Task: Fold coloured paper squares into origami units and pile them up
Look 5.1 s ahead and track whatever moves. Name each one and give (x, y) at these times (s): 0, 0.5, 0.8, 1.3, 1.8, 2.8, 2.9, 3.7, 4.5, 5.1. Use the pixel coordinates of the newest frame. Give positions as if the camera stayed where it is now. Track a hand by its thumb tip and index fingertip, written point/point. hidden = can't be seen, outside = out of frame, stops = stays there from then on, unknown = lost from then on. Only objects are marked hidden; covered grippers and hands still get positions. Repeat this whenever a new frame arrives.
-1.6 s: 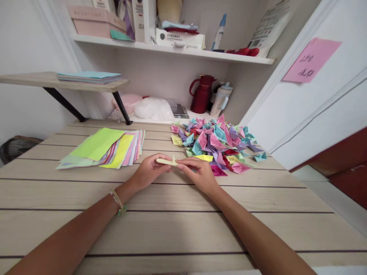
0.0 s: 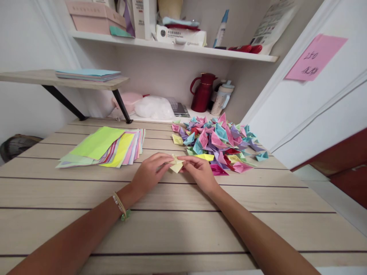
left hand: (171, 165)/(176, 162) (169, 159)/(171, 161) (171, 162)/(172, 159) (174, 169)/(174, 163) (173, 170)/(172, 164) (173, 167)/(172, 167) stops
right hand: (183, 163)/(178, 158) (182, 163)/(178, 162) (182, 162)/(181, 154) (183, 163)/(179, 157) (179, 171)/(173, 161) (179, 167)/(177, 164) (179, 167)/(177, 164) (180, 171)/(174, 162) (178, 169)/(175, 165) (179, 168)/(178, 168)

